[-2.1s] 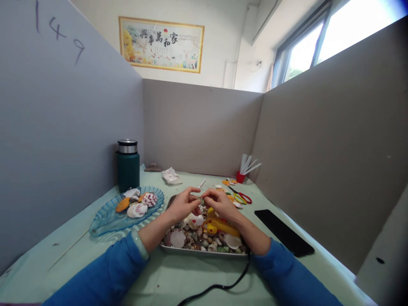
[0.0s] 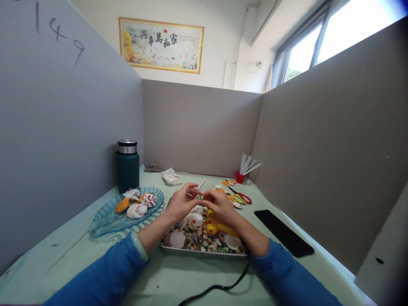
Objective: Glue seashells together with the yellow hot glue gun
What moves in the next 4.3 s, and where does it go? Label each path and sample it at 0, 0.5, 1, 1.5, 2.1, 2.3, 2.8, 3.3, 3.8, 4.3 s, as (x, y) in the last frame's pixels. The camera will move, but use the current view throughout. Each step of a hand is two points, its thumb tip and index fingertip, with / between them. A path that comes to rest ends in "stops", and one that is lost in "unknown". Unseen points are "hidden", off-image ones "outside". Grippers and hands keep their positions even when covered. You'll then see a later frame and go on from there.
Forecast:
right hand: (201, 202)/(201, 201) (201, 202)/(203, 202) (201, 202)/(203, 202) (201, 202)/(201, 199) (204, 197)/(202, 196) (202, 200)/(201, 193) (203, 198)/(200, 192) (206, 194)/(202, 191) (200, 205)/(197, 196) (200, 208)/(197, 200)

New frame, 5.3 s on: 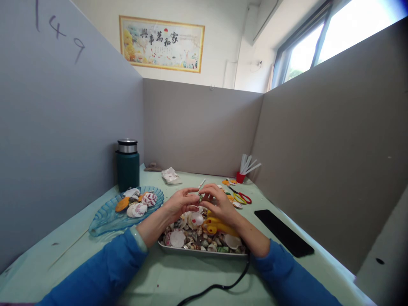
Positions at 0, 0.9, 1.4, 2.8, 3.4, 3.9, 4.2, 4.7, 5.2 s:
yellow hot glue gun: (217, 224) (217, 224) (217, 224) (217, 224) (223, 196) (223, 186) (220, 194) stops
small greenish seashell cluster: (201, 196) (199, 194) (198, 198) (193, 200) (191, 200) (192, 197) stops
right hand: (202, 203)/(199, 195) (203, 199)/(200, 196) (204, 199)/(203, 200) (208, 210)/(211, 207) (226, 202)/(222, 190) (215, 195)/(213, 195) (214, 201)/(220, 211) (212, 204)/(218, 212) (213, 205)/(216, 211)

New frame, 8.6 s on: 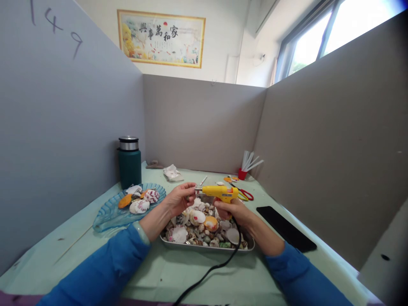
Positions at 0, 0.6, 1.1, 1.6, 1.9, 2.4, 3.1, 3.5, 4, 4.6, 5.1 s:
yellow hot glue gun: (222, 193) (223, 193) (221, 194) (223, 192) (222, 194) (223, 194) (214, 200) (209, 219) stops
left hand: (198, 191)/(197, 186) (198, 192)/(198, 188) (197, 191)/(196, 187) (199, 193)/(200, 188) (198, 191)/(197, 188) (198, 192)/(197, 188) (194, 186)/(190, 185) (198, 191)/(196, 188) (200, 191)/(198, 190) (201, 195)/(201, 192) (198, 200)/(200, 189)
right hand: (215, 203)/(222, 212) (216, 203)/(224, 211) (215, 205)/(219, 210) (216, 202)/(225, 212) (216, 205)/(222, 212) (215, 204)/(220, 210) (210, 207)/(214, 205) (213, 217)/(211, 205) (202, 192)/(201, 192) (203, 194)/(204, 195) (208, 188)/(209, 189)

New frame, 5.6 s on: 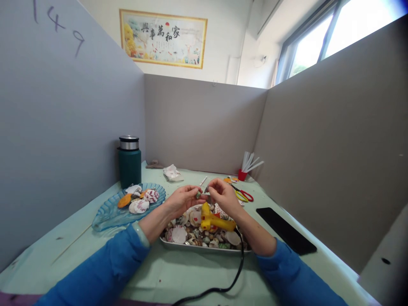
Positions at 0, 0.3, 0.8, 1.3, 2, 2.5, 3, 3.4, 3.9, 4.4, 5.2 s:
right hand: (209, 188)/(210, 189) (209, 191)/(208, 193) (208, 193)/(206, 193) (206, 195)/(203, 195) (207, 195)/(203, 196) (208, 192)/(203, 189) (208, 192)/(203, 187) (208, 193)/(203, 187) (205, 196)/(202, 191) (205, 197)/(200, 191) (207, 194)/(204, 189)

